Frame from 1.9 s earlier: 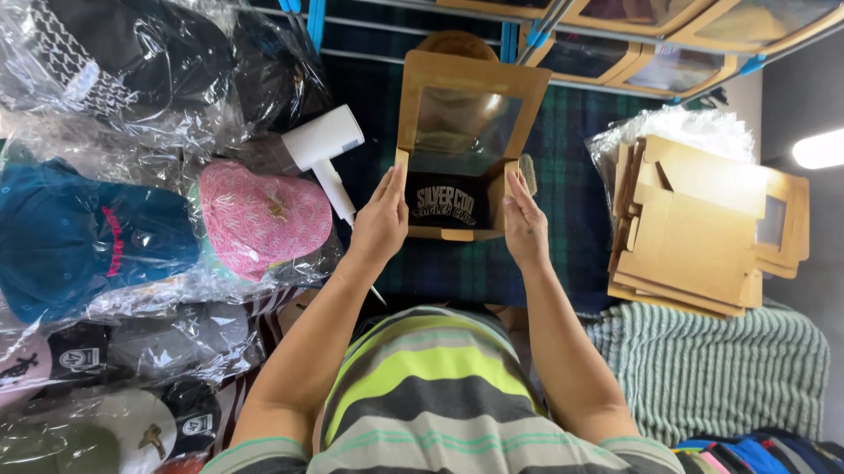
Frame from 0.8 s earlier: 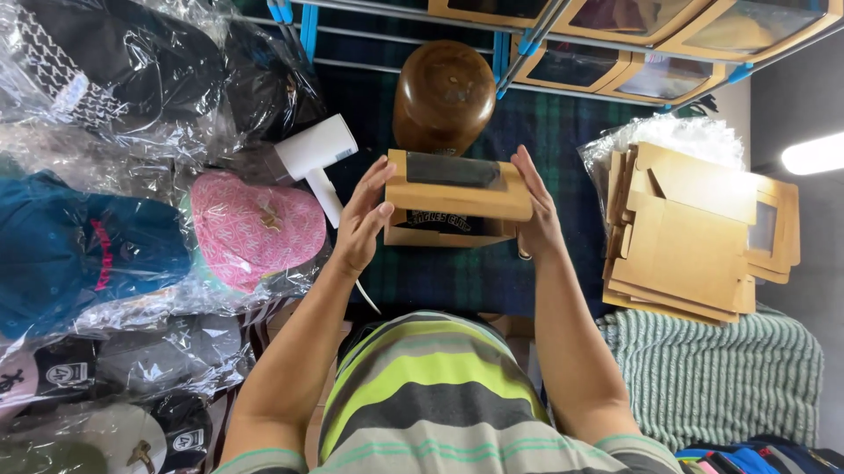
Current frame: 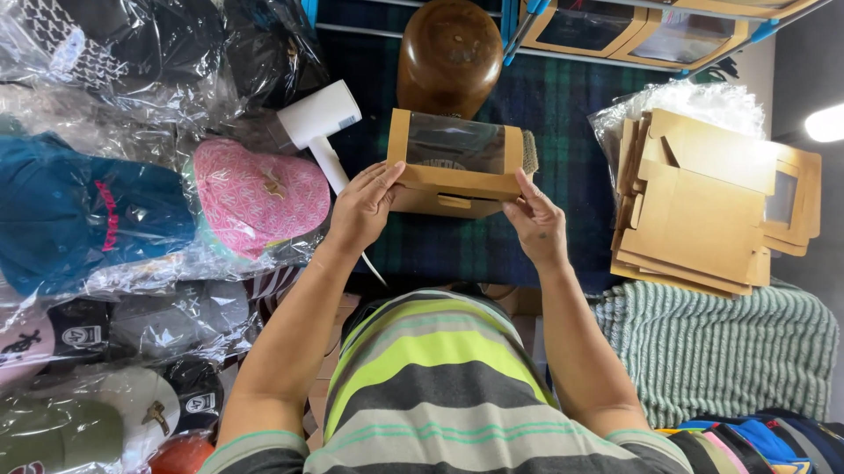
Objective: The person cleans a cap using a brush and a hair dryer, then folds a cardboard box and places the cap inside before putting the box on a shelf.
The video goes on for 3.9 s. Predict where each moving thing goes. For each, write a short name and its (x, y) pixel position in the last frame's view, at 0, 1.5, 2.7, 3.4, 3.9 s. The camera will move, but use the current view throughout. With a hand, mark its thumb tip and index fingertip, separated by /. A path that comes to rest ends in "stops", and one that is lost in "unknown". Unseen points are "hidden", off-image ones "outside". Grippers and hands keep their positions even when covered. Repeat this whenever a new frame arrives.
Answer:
left hand: (399, 186)/(402, 164) (402, 196)/(399, 184) (442, 205)/(435, 204) (443, 210)/(445, 204) (440, 210)/(443, 206)
right hand: (508, 209)/(521, 178) (500, 206)/(509, 184) (463, 210)/(465, 203) stops

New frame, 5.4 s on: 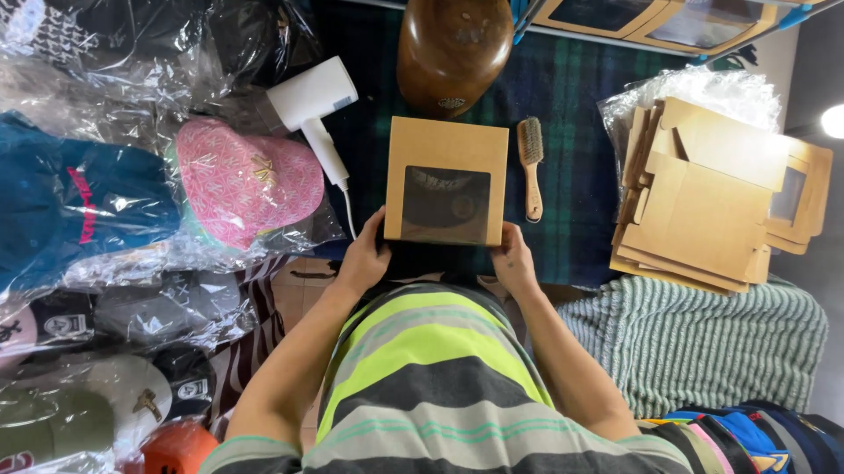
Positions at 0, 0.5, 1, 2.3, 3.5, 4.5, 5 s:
brown cardboard window box with black cap: (447, 182) (445, 183) (447, 178) (306, 3) outside outside outside
left hand: (388, 245)/(383, 206) (399, 204)/(386, 181) (436, 174)/(427, 136) (241, 57)/(247, 32) outside outside outside
right hand: (495, 247)/(496, 224) (493, 207)/(491, 190) (451, 178)/(468, 139) (385, 32)/outside outside outside outside

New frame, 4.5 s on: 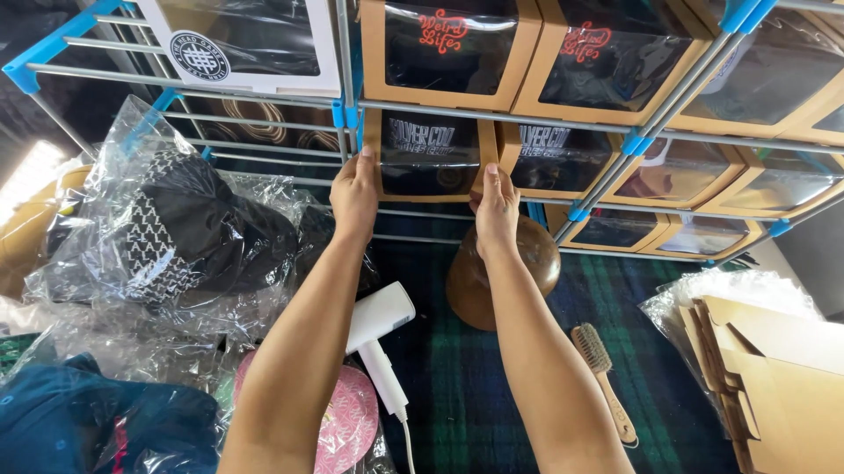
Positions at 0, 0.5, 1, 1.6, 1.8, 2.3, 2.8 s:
left hand: (367, 145)/(369, 153) (382, 133)/(381, 135) (381, 129)/(379, 132) (384, 133)/(372, 134) (384, 134)/(372, 135) (381, 147)/(375, 156) (504, 366)/(501, 356)
right hand: (493, 163)/(493, 165) (485, 169)/(501, 171) (483, 167)/(498, 169) (481, 170)/(494, 171) (480, 172)/(492, 173) (479, 204)/(488, 203) (504, 320)/(508, 270)

